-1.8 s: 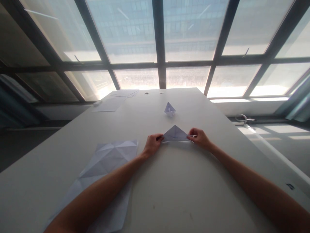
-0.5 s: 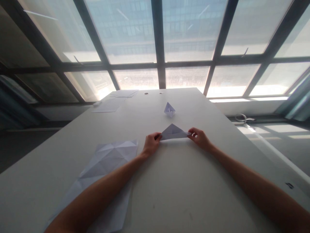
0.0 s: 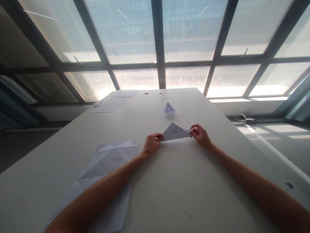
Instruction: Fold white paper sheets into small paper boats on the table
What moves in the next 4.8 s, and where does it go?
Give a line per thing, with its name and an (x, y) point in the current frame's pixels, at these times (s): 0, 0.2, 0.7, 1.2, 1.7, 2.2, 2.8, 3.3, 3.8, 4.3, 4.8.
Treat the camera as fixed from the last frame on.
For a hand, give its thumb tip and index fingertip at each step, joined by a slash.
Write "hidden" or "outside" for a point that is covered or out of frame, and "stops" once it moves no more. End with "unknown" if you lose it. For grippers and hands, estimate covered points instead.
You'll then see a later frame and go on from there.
partly folded white paper: (175, 133) (175, 133) (174, 132) (177, 137) (176, 143) stops
left hand: (163, 137)/(165, 136) (163, 137)/(165, 136) (164, 136)/(166, 136) (168, 142)/(170, 133) (171, 152)/(179, 144) (172, 152)/(179, 143) unknown
right hand: (190, 132)/(191, 130) (190, 132)/(190, 130) (188, 132)/(189, 136) (190, 132)/(190, 130) (186, 138)/(184, 139) (181, 142)/(181, 133) (191, 122)/(192, 118) (179, 112)/(178, 109) (175, 116)/(174, 111) (170, 116)/(170, 111) (170, 116)/(169, 116)

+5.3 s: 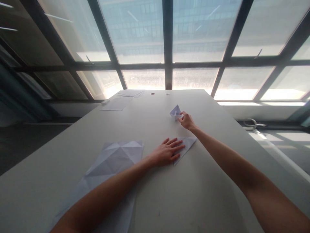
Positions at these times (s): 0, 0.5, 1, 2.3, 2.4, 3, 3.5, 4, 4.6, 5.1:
partly folded white paper: (182, 146) (179, 145) (180, 143) (179, 143) (178, 143) stops
left hand: (180, 156)/(186, 146) (180, 151)/(183, 141) (176, 149)/(182, 142) (175, 149)/(181, 142) (174, 148)/(180, 142) (174, 147)/(178, 141) (174, 145)/(178, 143) (178, 151)/(178, 139) (178, 149)/(174, 138) (171, 144)/(173, 136)
right hand: (179, 118)/(179, 114) (180, 146)/(179, 136) (190, 138)/(190, 131) (190, 139)/(190, 133) (190, 140)/(189, 134) (187, 143)/(185, 138) (187, 144)/(185, 139) (186, 144)/(185, 140) stops

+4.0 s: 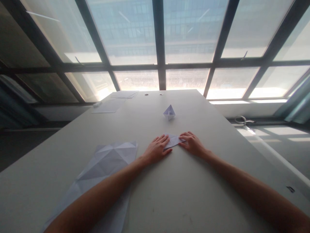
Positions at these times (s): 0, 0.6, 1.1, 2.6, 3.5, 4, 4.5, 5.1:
partly folded white paper: (172, 141) (171, 140) (171, 140) (175, 147) (176, 146) (177, 145) (174, 145) (172, 147)
left hand: (172, 150)/(171, 139) (171, 147)/(168, 138) (165, 144)/(167, 136) (174, 154)/(176, 139) (174, 154)/(180, 145) (174, 154)/(178, 143) (174, 154)/(176, 139) (169, 146)/(172, 138)
right hand: (180, 143)/(178, 139) (179, 144)/(177, 140) (180, 144)/(177, 141) (181, 150)/(172, 140) (177, 146)/(174, 135) (188, 135)/(184, 130) (178, 147)/(171, 138) (177, 152)/(170, 143)

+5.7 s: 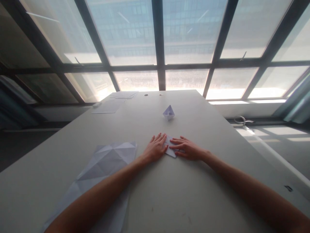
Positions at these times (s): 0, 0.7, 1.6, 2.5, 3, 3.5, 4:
left hand: (168, 146)/(168, 135) (167, 144)/(172, 141) (170, 147)/(171, 142) (165, 140)/(167, 138) (165, 144)/(174, 140) (172, 150)/(173, 138) (171, 149)/(169, 137)
right hand: (176, 154)/(169, 148) (177, 149)/(170, 144) (182, 146)/(174, 138) (181, 139)/(177, 136) (180, 141)/(174, 139) (175, 150)/(172, 137) (177, 145)/(177, 134)

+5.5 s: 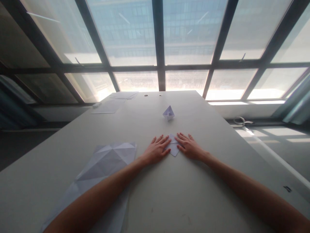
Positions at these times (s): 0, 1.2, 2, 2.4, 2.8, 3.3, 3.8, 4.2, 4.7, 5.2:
partly folded white paper: (173, 146) (172, 146) (166, 148) (160, 138) (168, 140) (172, 142) stops
right hand: (178, 146)/(174, 137) (176, 148)/(172, 142) (176, 153)/(172, 153) (176, 152)/(169, 149) (180, 140)/(175, 134) (178, 143)/(173, 141) (178, 144)/(175, 147) (178, 142)/(180, 144) (178, 145)/(171, 142) (174, 152)/(170, 139)

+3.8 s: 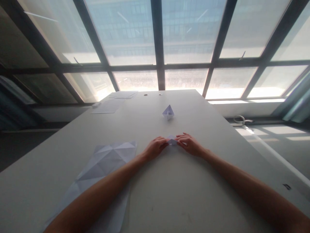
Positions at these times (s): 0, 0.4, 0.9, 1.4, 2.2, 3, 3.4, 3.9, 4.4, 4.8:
white paper boat: (168, 113) (168, 113) (168, 113) (168, 113) (168, 113) (176, 113) (178, 112) (177, 112) (176, 112) (172, 116)
left hand: (169, 144)/(173, 142) (166, 141)/(167, 133) (172, 150)/(176, 140) (173, 154)/(173, 138) (173, 153)/(173, 139) unknown
right hand: (178, 143)/(175, 146) (178, 141)/(180, 143) (178, 144)/(171, 142) (174, 151)/(170, 138) (177, 143)/(174, 137) (183, 115)/(184, 111) (181, 114)/(186, 109) unknown

